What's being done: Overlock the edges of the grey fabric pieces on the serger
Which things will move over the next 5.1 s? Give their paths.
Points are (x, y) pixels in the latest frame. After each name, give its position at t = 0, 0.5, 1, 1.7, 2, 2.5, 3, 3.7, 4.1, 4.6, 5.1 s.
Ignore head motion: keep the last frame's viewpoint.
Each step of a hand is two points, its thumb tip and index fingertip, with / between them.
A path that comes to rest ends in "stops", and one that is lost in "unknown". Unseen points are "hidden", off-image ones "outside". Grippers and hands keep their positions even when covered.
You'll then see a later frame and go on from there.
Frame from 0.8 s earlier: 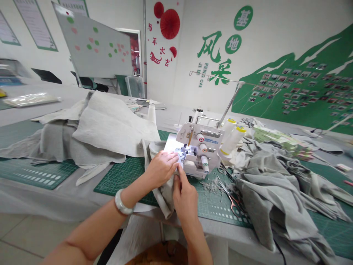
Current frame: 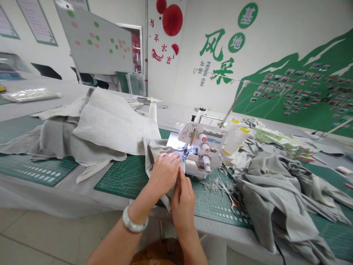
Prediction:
light grey fabric piece: (161, 163) (161, 162) (162, 161) (164, 161) (164, 157) (164, 158) (166, 158) (165, 156) (165, 155) stops
left hand: (179, 165)/(184, 161) (177, 164)/(182, 162) (180, 169)/(184, 166) (180, 169)/(184, 167) (181, 169)/(182, 165) (181, 170)/(185, 169) (180, 172)/(185, 169) (172, 172)/(184, 168) (172, 173)/(184, 167) (169, 171)/(182, 164) (167, 175)/(181, 164)
right hand: (181, 183)/(179, 167) (171, 191)/(175, 172) (167, 195)/(164, 197) (161, 200)/(160, 209) (172, 201)/(169, 191) (164, 201)/(162, 210) (177, 200)/(171, 197) (171, 193)/(169, 189) (175, 187)/(173, 185) (177, 181)/(172, 179) (178, 178)/(172, 176)

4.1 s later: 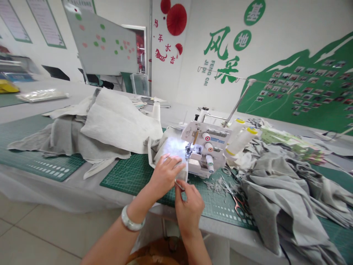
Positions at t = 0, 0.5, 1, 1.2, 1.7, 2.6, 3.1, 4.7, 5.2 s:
light grey fabric piece: (168, 153) (169, 151) (168, 150) (167, 149) (168, 149) (167, 150) (168, 151) (163, 201) (161, 196)
left hand: (175, 171)/(187, 165) (172, 169)/(185, 163) (169, 173)/(183, 163) (171, 168)/(180, 162) (169, 166)/(176, 161) (164, 169)/(172, 168) (155, 167)/(161, 166) (154, 238)/(162, 228) (138, 185)/(137, 170)
right hand: (177, 185)/(175, 183) (180, 179)/(174, 177) (181, 176)/(175, 174) (181, 175)/(175, 170) (178, 174)/(174, 166) (176, 175)/(173, 159) (176, 175)/(172, 164) (188, 177)/(180, 169) (186, 177)/(181, 169)

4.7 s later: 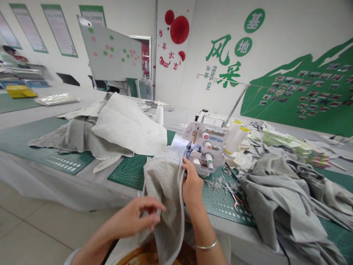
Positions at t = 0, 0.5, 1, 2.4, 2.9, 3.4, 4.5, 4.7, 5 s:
light grey fabric piece: (165, 193) (163, 188) (152, 177) (156, 184) (157, 183) (157, 182) (158, 189) stops
left hand: (157, 224)/(164, 217) (143, 179)/(142, 166) unknown
right hand: (188, 173)/(181, 165) (187, 173)/(182, 165) (187, 171)/(183, 166) (186, 173)/(183, 160) (186, 172)/(183, 160) (187, 172)/(183, 160) (182, 176)/(177, 169) (181, 177)/(176, 172) (182, 177)/(180, 169)

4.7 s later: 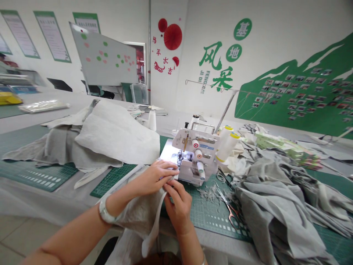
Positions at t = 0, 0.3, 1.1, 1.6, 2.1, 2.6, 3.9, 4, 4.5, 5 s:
light grey fabric piece: (143, 208) (143, 207) (144, 205) (144, 204) (146, 205) (145, 200) (142, 203) (142, 203) (144, 212) (142, 211)
left hand: (171, 177)/(181, 175) (170, 177)/(181, 173) (173, 174)/(181, 174) (174, 174)/(181, 172) (175, 175)/(182, 173) (165, 166)/(167, 164) unknown
right hand: (169, 191)/(163, 185) (170, 191)/(168, 182) (175, 187)/(170, 179) (176, 188)/(170, 181) (175, 189)/(170, 183) (176, 188)/(170, 182) (177, 187)/(171, 182) (177, 187)/(171, 182) (175, 189)/(169, 186) (175, 190)/(170, 192)

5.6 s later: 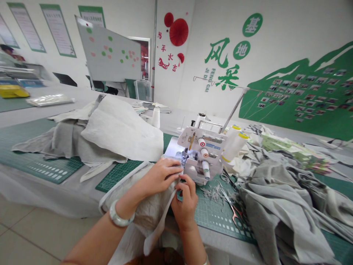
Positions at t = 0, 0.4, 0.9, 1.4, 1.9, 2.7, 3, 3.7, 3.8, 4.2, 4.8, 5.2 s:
light grey fabric piece: (148, 208) (148, 207) (147, 209) (147, 208) (146, 208) (144, 206) (145, 207) (144, 202) (144, 202) (143, 200) (139, 187) (145, 182)
left hand: (179, 175)/(185, 172) (178, 174)/(185, 170) (175, 174)/(183, 174) (176, 175)/(184, 175) (179, 174)/(184, 174) (178, 175)/(184, 174) (177, 176)/(184, 174) (178, 171)/(182, 170) (177, 172)/(182, 172) (181, 174)/(183, 171) (173, 179)/(178, 178) (166, 209)/(171, 205)
right hand: (180, 189)/(175, 190) (180, 188)/(175, 187) (178, 189)/(172, 189) (174, 195)/(167, 200) (174, 198)/(167, 203) (171, 201)/(162, 194) (170, 201)/(163, 196) (169, 203)/(160, 193) (169, 205)/(160, 194) (169, 207)/(159, 196) (173, 210)/(164, 207) (177, 181)/(178, 190)

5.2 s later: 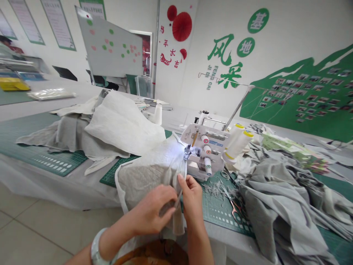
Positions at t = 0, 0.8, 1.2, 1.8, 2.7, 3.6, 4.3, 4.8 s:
light grey fabric piece: (149, 177) (149, 169) (143, 172) (142, 170) (142, 169) (145, 168) (147, 165) (151, 161)
left hand: (169, 203)/(175, 199) (121, 147)/(125, 142) (179, 171)/(183, 165) (180, 175)/(187, 168) (179, 172)/(186, 166) (175, 175)/(185, 171) (179, 173)/(186, 170) (178, 173)/(184, 171)
right hand: (180, 176)/(180, 185) (174, 179)/(171, 181) (174, 180)/(171, 186) (173, 181)/(168, 183) (171, 180)/(167, 181) (168, 183)/(167, 180) (169, 185)/(168, 179) (177, 184)/(172, 187)

